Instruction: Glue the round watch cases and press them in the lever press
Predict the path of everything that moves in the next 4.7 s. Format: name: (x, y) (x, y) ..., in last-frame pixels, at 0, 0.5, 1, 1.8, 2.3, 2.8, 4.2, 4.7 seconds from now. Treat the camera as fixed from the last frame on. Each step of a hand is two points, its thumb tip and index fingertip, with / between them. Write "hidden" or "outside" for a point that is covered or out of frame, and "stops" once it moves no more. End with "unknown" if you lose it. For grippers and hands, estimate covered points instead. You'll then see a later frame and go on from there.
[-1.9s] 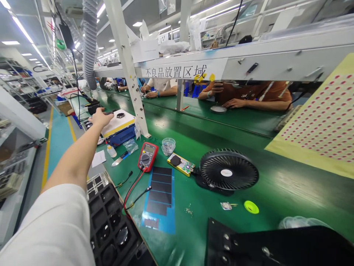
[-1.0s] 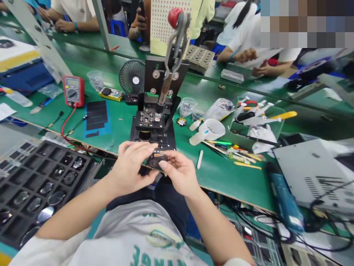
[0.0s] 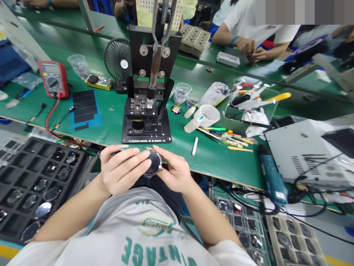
round black watch case: (152, 162) (151, 165) (152, 156) (155, 152) (154, 152) (154, 152) (160, 152) (158, 152)
glue bottle with blue needle tip: (193, 125) (193, 125) (193, 125) (188, 166) (180, 165) (180, 164) (184, 122) (184, 122)
flat white pry stick: (195, 146) (195, 146) (195, 146) (195, 146) (195, 146) (195, 146) (191, 148) (178, 151)
left hand: (139, 165)/(151, 167) (139, 164)/(149, 169) (156, 156)/(156, 153) (158, 153)/(157, 152) (157, 152)/(157, 152) (157, 153)/(157, 152) (162, 155)/(162, 150) (162, 155)/(161, 150)
right hand: (151, 167)/(150, 145) (154, 167)/(150, 150) (185, 142)/(190, 134) (179, 173)/(188, 158) (174, 171)/(181, 160) (174, 169)/(178, 160) (187, 148)/(184, 140) (176, 151)/(175, 149)

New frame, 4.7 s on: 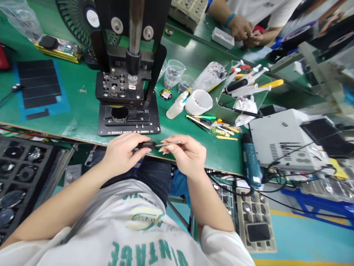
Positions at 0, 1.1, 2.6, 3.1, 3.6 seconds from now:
round black watch case: (145, 145) (145, 146) (127, 101) (124, 101) (118, 107)
left hand: (149, 148)/(148, 141) (150, 147)/(148, 141) (129, 106)/(123, 97) (126, 106)/(121, 96) (81, 92)/(77, 77)

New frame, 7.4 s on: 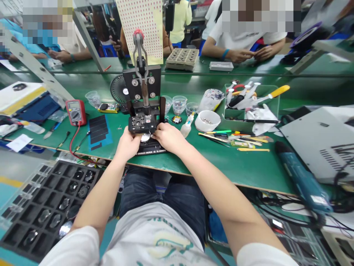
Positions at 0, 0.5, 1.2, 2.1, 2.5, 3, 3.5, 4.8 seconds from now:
round black watch case: (145, 137) (152, 164) (164, 163) (164, 162) (164, 162) (164, 162) (164, 163) (166, 162)
glue bottle with blue needle tip: (186, 129) (186, 129) (186, 129) (187, 153) (187, 164) (184, 163) (191, 133) (183, 132)
left hand: (143, 131)/(139, 128) (153, 157)/(155, 159) (167, 165)/(169, 160) stops
right hand: (151, 135)/(153, 136) (184, 159)/(182, 149) (181, 138)/(193, 131) (184, 161)/(189, 150) (189, 170)/(193, 162) (186, 168)/(190, 161) (181, 139)/(189, 130) (179, 160)/(178, 159)

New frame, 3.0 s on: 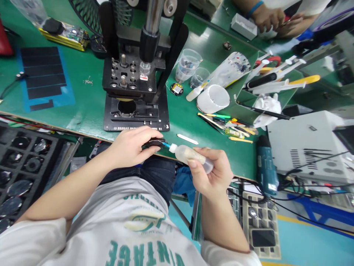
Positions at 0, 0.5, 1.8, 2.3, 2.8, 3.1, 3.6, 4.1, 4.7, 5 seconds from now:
glue bottle with blue needle tip: (192, 157) (202, 111) (192, 108) stops
flat white pry stick: (188, 139) (188, 139) (188, 148) (181, 146) (180, 147) (180, 151) (179, 152) (179, 151) (179, 150) (192, 141)
left hand: (157, 145)/(160, 138) (156, 147)/(161, 140) (158, 146)/(161, 138) (157, 146)/(162, 138) (153, 147)/(159, 146) (154, 148)/(159, 145) (155, 149)/(161, 145) (156, 149)/(159, 146) (158, 146)/(160, 143) (156, 145)/(160, 143)
right hand: (186, 158)/(193, 150) (183, 116)/(195, 106) (178, 147)/(176, 144) (170, 146)/(168, 144) (169, 146)/(167, 148) (169, 148)/(168, 150) (168, 149)/(167, 151) (168, 149)/(167, 152) (168, 148)/(167, 150) (184, 141)/(181, 139)

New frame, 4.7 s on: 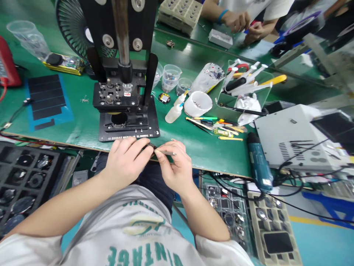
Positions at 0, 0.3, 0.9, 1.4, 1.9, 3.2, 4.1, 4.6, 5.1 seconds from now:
round black watch case: (148, 149) (148, 149) (149, 151) (144, 143) (145, 143) (147, 154) stops
glue bottle with blue needle tip: (174, 114) (174, 114) (175, 110) (191, 159) (179, 164) (174, 113) stops
flat white pry stick: (165, 152) (178, 143) (182, 137) (185, 132) stops
left hand: (149, 151)/(150, 148) (147, 150)/(150, 148) (158, 154)/(148, 148) (154, 147)/(139, 139) (151, 147)/(139, 139) (152, 152)/(146, 153) (150, 152)/(145, 153) stops
right hand: (157, 151)/(155, 153) (171, 144)/(169, 142) (165, 112)/(174, 109) (182, 168)/(192, 152) (170, 168)/(177, 159) (164, 118)/(172, 108) (155, 158)/(147, 149) (154, 155)/(149, 151) (154, 153)/(147, 147)

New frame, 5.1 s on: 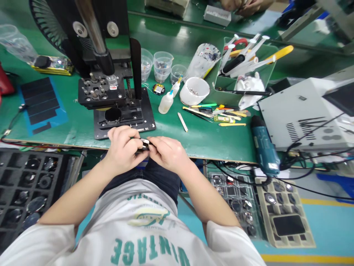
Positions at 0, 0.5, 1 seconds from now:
round black watch case: (143, 145) (141, 151) (150, 151)
left hand: (146, 147)/(140, 147) (144, 154)/(141, 153) (153, 165)/(146, 134)
right hand: (151, 146)/(144, 140) (147, 150)/(140, 144) (159, 153)/(146, 131)

